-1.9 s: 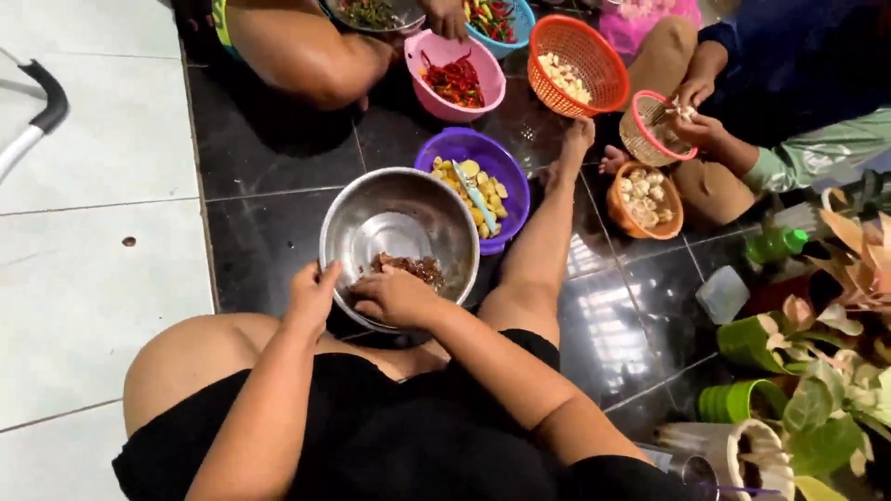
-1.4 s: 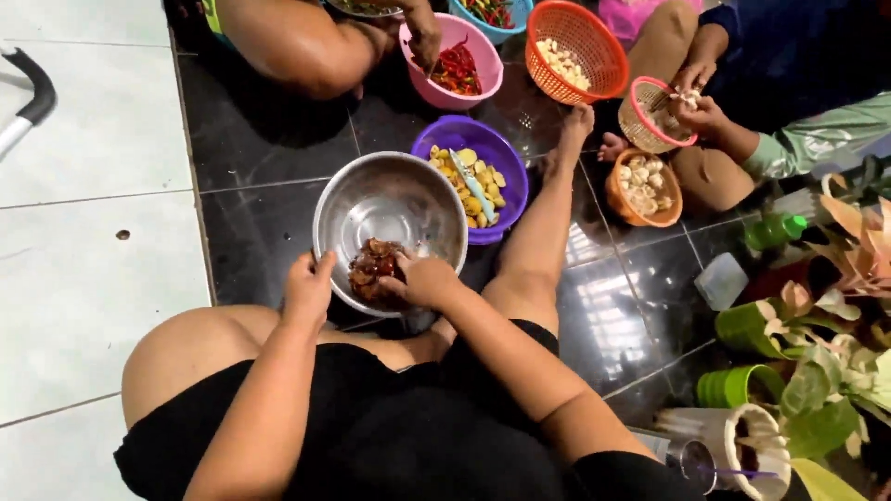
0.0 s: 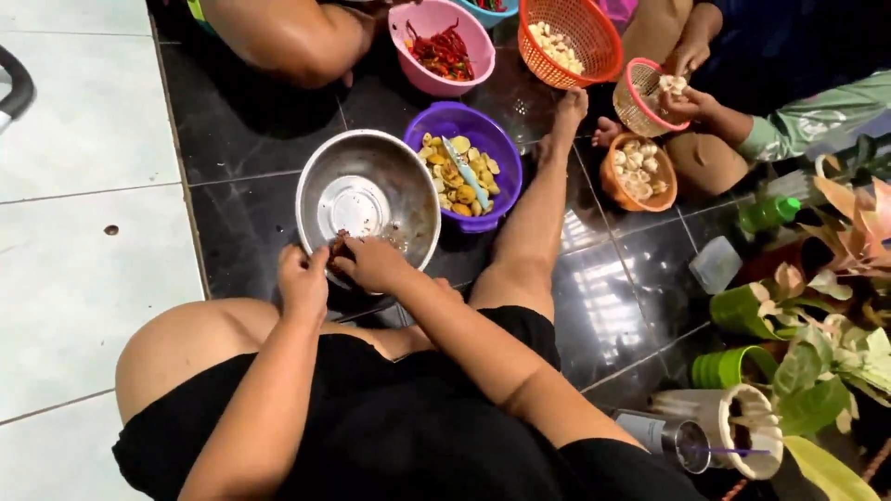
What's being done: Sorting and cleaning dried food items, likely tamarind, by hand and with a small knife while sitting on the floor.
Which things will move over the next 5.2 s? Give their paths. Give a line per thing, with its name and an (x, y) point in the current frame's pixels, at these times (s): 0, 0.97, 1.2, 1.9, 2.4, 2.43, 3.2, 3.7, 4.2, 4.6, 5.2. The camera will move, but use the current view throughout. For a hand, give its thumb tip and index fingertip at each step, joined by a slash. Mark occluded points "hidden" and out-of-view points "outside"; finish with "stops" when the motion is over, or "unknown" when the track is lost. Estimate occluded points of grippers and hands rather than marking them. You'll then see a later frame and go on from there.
large stainless steel bowl: (368, 209) (366, 207) (369, 209) (364, 202) (360, 201) (360, 200) (355, 206) (360, 204) (359, 206) (354, 195) (355, 203)
left hand: (328, 250)/(319, 265) (324, 252)/(318, 258) (323, 249)/(319, 264) (325, 246)/(326, 255) (323, 243)/(321, 252) (323, 243)/(321, 252) (327, 253)/(322, 253) (328, 254)/(325, 251) (337, 250)/(330, 250) (331, 248)/(325, 251) (321, 252)/(306, 250)
right hand: (334, 261)/(349, 250) (343, 247)/(374, 242) (334, 257)/(366, 255) (333, 243)/(349, 244) (383, 198)/(387, 191) (384, 196)/(386, 189) (339, 236)/(365, 257) (332, 243)/(355, 258) (326, 242)/(350, 254) (365, 229)/(372, 223) (359, 224)/(375, 220)

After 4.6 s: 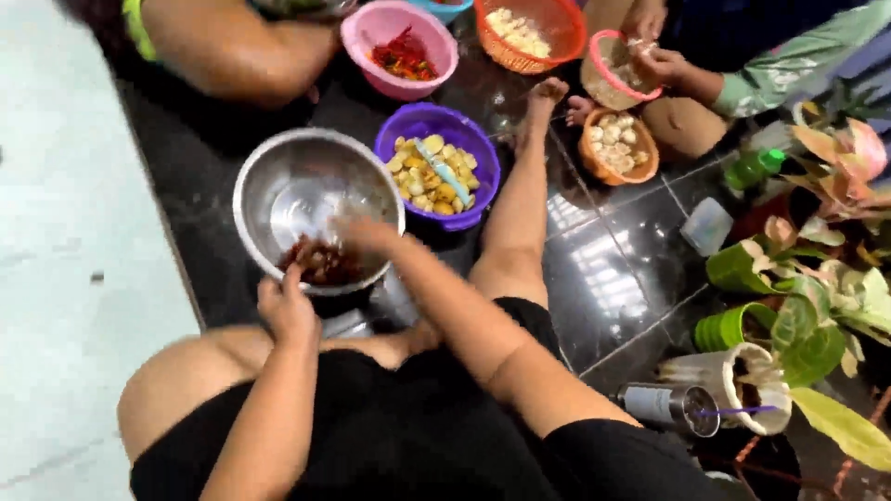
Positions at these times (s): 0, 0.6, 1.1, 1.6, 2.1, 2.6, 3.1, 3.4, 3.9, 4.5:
clump of brown tamarind: (319, 262) (320, 268) (307, 264) (291, 250) (301, 255) (301, 255) (295, 254) (299, 253) (290, 246) (292, 250)
right hand: (338, 241)/(346, 235) (333, 237)/(351, 231) (313, 272)/(330, 264) (302, 269)/(308, 238) (325, 223)/(332, 216) (352, 213)/(351, 199) (344, 251)/(349, 247) (333, 250)/(328, 246) (313, 266)/(318, 259) (354, 223)/(359, 221)

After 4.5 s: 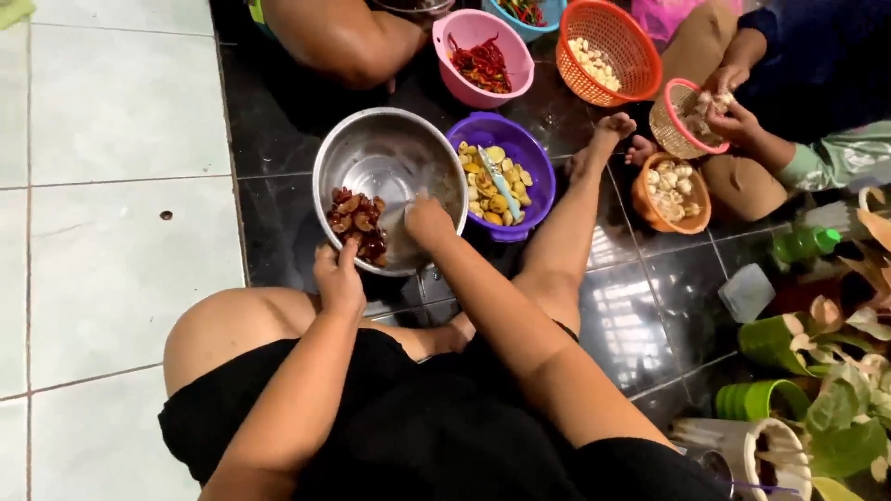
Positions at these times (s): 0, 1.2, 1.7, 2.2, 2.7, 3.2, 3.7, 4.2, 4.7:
large stainless steel bowl: (390, 191) (394, 193) (400, 198) (403, 190) (403, 179) (406, 180) (408, 180) (412, 197) (399, 204)
clump of brown tamarind: (358, 223) (355, 225) (365, 232) (375, 222) (367, 218) (370, 215) (371, 212) (382, 228) (363, 242)
left hand: (357, 239)/(354, 244) (354, 240)/(350, 243) (345, 251)/(349, 246) (344, 245)/(347, 242) (343, 256)/(342, 238) unknown
right hand: (413, 212)/(417, 211) (378, 256)/(386, 254) (395, 246)/(388, 208) (416, 213)/(415, 194) (403, 224)/(404, 212) (407, 211)/(404, 194) (415, 220)/(415, 197) (420, 220)/(419, 209) (411, 246)/(410, 238)

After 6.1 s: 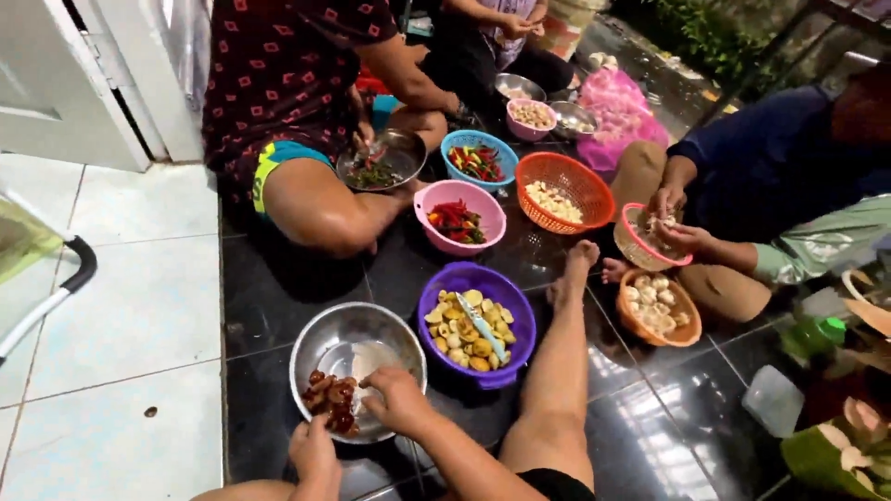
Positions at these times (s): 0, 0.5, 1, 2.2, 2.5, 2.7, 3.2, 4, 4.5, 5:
left hand: (318, 417)/(327, 419) (319, 416)/(327, 419) (315, 417)/(323, 415) (321, 414)/(326, 422) (321, 413)/(324, 422) (322, 412)/(320, 421) (318, 411)/(300, 421) (308, 404)/(295, 414) (312, 403)/(298, 411) (315, 401)/(301, 410)

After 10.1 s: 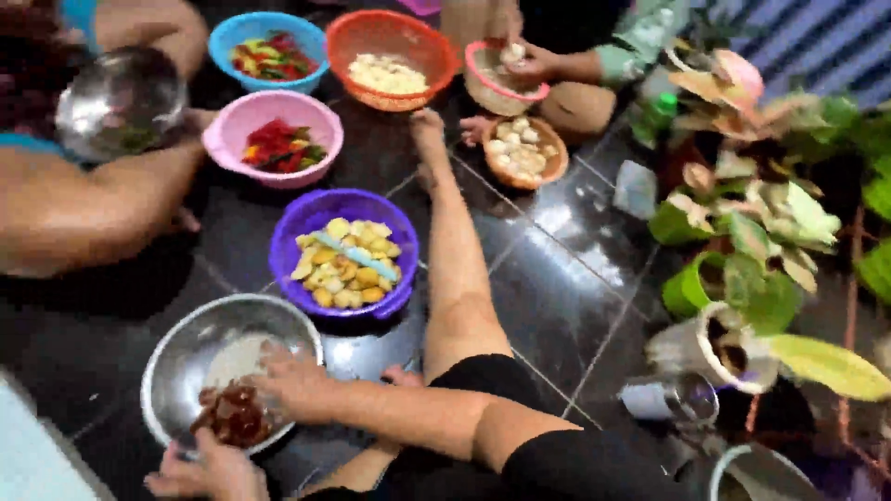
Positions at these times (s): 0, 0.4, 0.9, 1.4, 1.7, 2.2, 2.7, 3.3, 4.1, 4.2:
clump of brown tamarind: (232, 413) (232, 413) (225, 430) (216, 438) (204, 448) (192, 449) (161, 480) outside stops
black plastic bag: hidden hidden hidden hidden hidden (206, 202) (238, 260) (227, 418) (95, 420) (139, 408)
left hand: (205, 431)/(182, 446) (214, 439)/(187, 455) (212, 443)/(181, 457) (213, 445)/(179, 456) (209, 448)/(183, 452) (215, 441)/(198, 441) (171, 447)/(154, 453) (159, 322)/(140, 317) outside outside
right hand: (269, 406)/(244, 382) (240, 365)/(209, 311) (244, 377)/(246, 366) (240, 328)/(219, 307) (258, 232)/(249, 195) (221, 200)/(207, 159) (296, 258)/(285, 256) outside (195, 380)/(145, 318) (226, 312)/(194, 306)

